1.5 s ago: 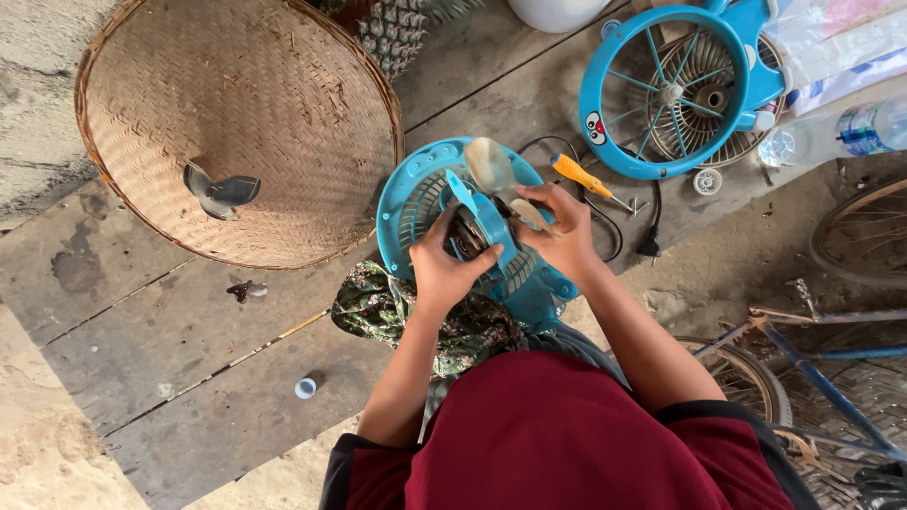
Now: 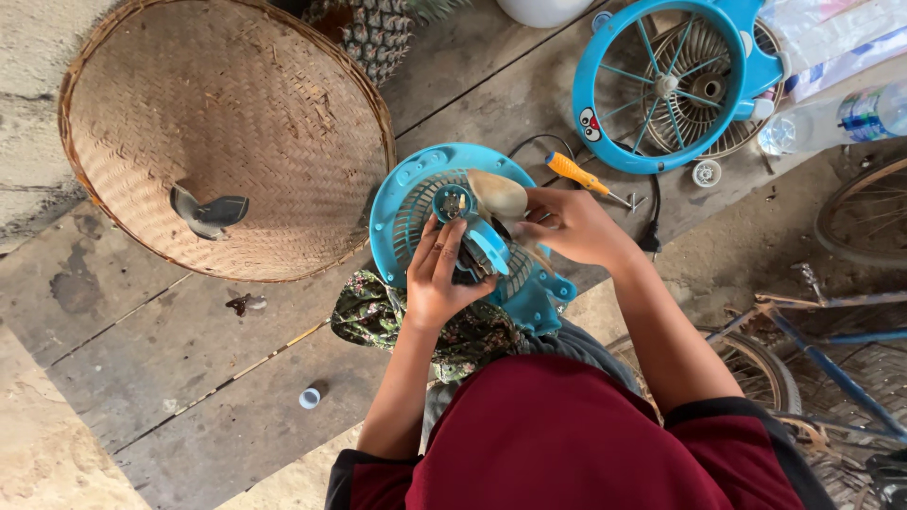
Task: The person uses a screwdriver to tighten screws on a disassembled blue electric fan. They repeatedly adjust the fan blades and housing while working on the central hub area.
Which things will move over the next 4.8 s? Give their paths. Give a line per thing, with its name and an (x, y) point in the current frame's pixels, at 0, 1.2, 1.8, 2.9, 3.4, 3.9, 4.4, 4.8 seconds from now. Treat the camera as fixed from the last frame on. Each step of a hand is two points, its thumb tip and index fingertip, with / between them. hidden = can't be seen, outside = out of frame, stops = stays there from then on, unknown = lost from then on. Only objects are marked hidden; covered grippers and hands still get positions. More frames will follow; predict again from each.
blue fan motor assembly with blades: (479, 238) (467, 230) (444, 224) (429, 228) (428, 227) (437, 226) (431, 225) (424, 228)
orange-handled screwdriver: (581, 176) (581, 176) (581, 176) (568, 178) (557, 164) (562, 261) (643, 221) (602, 214)
left hand: (491, 265)/(459, 219) (482, 261)/(443, 218) (451, 246)/(431, 213) (422, 238)/(406, 208) (421, 240)/(407, 215) (438, 240)/(419, 214) (430, 241)/(412, 215) (420, 243)/(409, 215)
right hand: (520, 228)/(512, 206) (514, 235)/(515, 233) (533, 222)/(535, 179) (566, 191)/(578, 169) (556, 179)/(567, 164) (561, 261)/(604, 248) (658, 223)/(682, 212) (587, 211)/(597, 185)

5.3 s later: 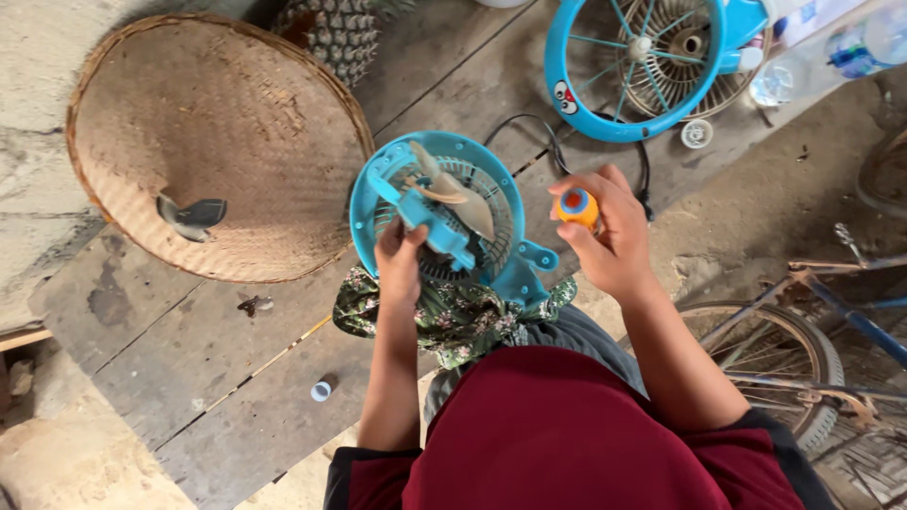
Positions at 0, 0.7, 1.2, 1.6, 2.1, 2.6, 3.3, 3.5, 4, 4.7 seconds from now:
orange-handled screwdriver: (575, 208) (516, 249) (539, 227) (521, 249) (538, 235) (529, 238) (527, 254) (512, 259) stops
left hand: (422, 230)/(415, 205) (449, 231)/(428, 208) (449, 236)/(421, 206) (445, 236)/(422, 207) (444, 236)/(418, 206) (457, 239)/(423, 203) (447, 239)/(422, 205) (445, 239)/(421, 206) (440, 239)/(420, 208) (434, 240)/(417, 210)
right hand: (553, 223)/(557, 196) (502, 267)/(528, 247) (553, 233)/(565, 219) (518, 267)/(538, 252) (551, 246)/(563, 229) (530, 249)/(546, 232) (518, 272)/(544, 256) (498, 286)/(522, 265) (502, 279)/(530, 262) (503, 282)/(529, 260)

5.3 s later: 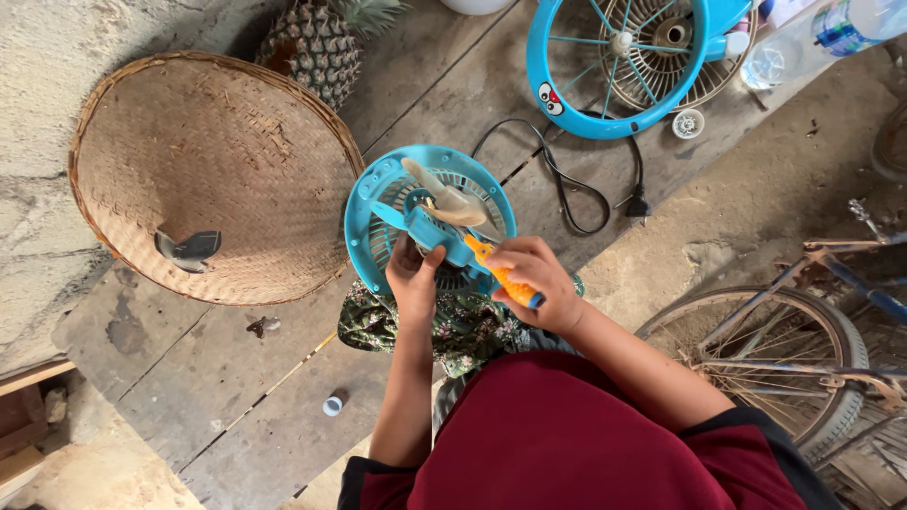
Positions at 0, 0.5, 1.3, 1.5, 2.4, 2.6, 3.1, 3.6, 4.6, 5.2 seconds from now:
orange-handled screwdriver: (497, 266) (490, 266) (514, 247) (528, 236) (509, 258) (513, 247) (523, 218) (516, 211) (495, 226) (505, 227)
right hand: (490, 294)/(509, 272) (480, 295)/(498, 275) (519, 260)/(533, 243) (535, 247)/(548, 228) (510, 273)/(528, 258) (518, 263)/(537, 247) (556, 216)/(558, 205) (554, 198)/(544, 202) (506, 239)/(504, 220) (518, 240)/(518, 219)

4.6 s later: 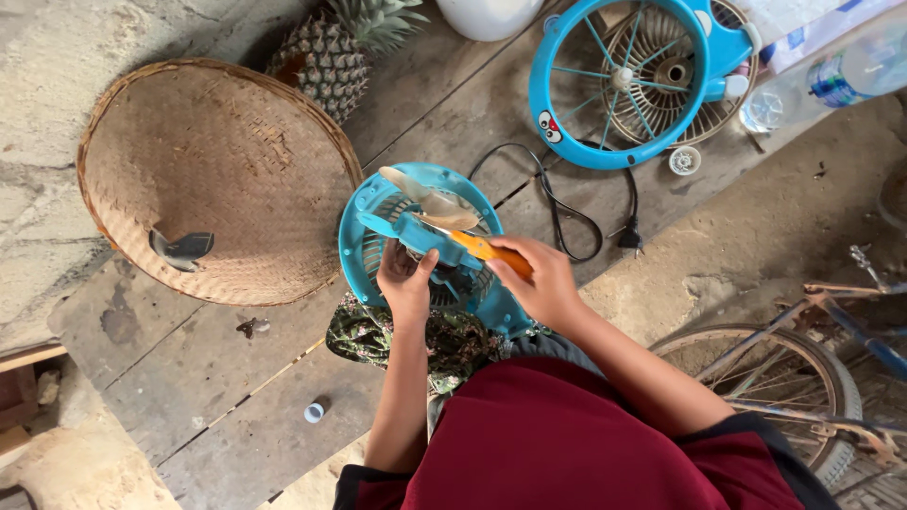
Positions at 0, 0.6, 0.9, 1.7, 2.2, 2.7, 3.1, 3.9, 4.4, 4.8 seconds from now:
orange-handled screwdriver: (483, 249) (492, 252) (497, 258) (489, 255) (484, 256) (478, 255) (495, 205) (503, 214) (499, 272) (492, 266)
left hand: (434, 252)/(405, 223) (439, 251)/(407, 224) (432, 254)/(405, 225) (435, 255)/(408, 225) (443, 256)/(407, 224) (445, 256)/(403, 224) (457, 259)/(406, 228) (443, 263)/(408, 230) stops
right hand: (494, 263)/(493, 244) (504, 266)/(504, 246) (511, 277)/(508, 255) (497, 272)/(494, 250) (494, 276)/(494, 253) (488, 275)/(489, 251) (490, 251)/(484, 232) (485, 270)/(497, 239) (515, 299)/(497, 258) (507, 292)/(490, 255)

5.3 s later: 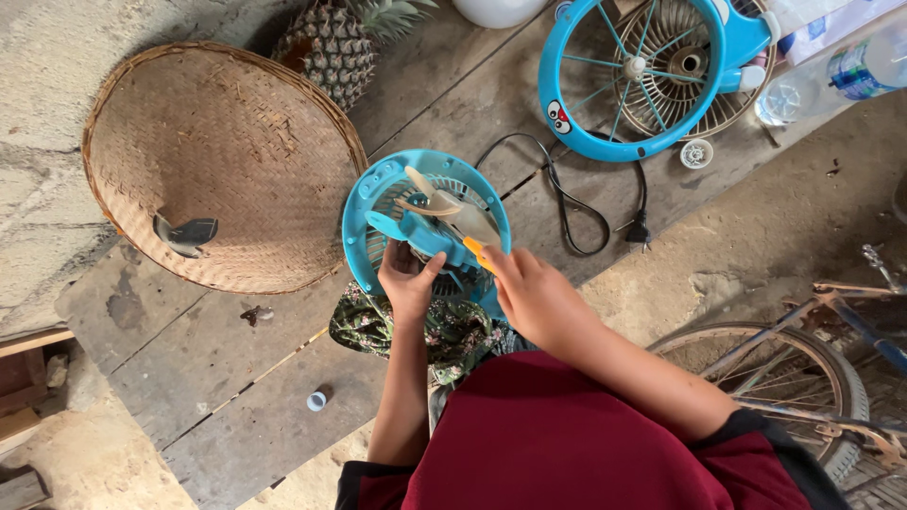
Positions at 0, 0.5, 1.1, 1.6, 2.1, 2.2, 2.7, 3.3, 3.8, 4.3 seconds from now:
orange-handled screwdriver: (479, 252) (485, 259) (487, 258) (488, 258) (486, 257) (486, 260) (487, 255) (498, 258) (491, 257) (488, 257)

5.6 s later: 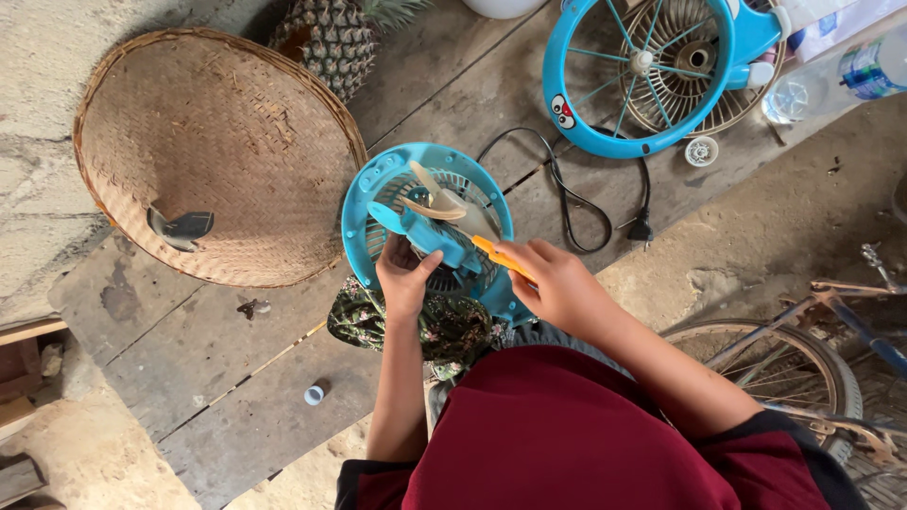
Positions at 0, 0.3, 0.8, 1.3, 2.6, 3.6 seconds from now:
orange-handled screwdriver: (497, 255) (500, 249) (507, 239) (503, 244) (492, 250) (487, 246)
left hand: (439, 253)/(411, 217) (434, 250)/(408, 215) (422, 246)/(411, 217) (412, 243)/(415, 218) (450, 244)/(406, 213) (458, 250)/(405, 223)
right hand: (513, 278)/(496, 244) (512, 267)/(499, 236) (517, 256)/(502, 229) (514, 257)/(500, 232) (507, 271)/(496, 242) (506, 271)/(491, 244)

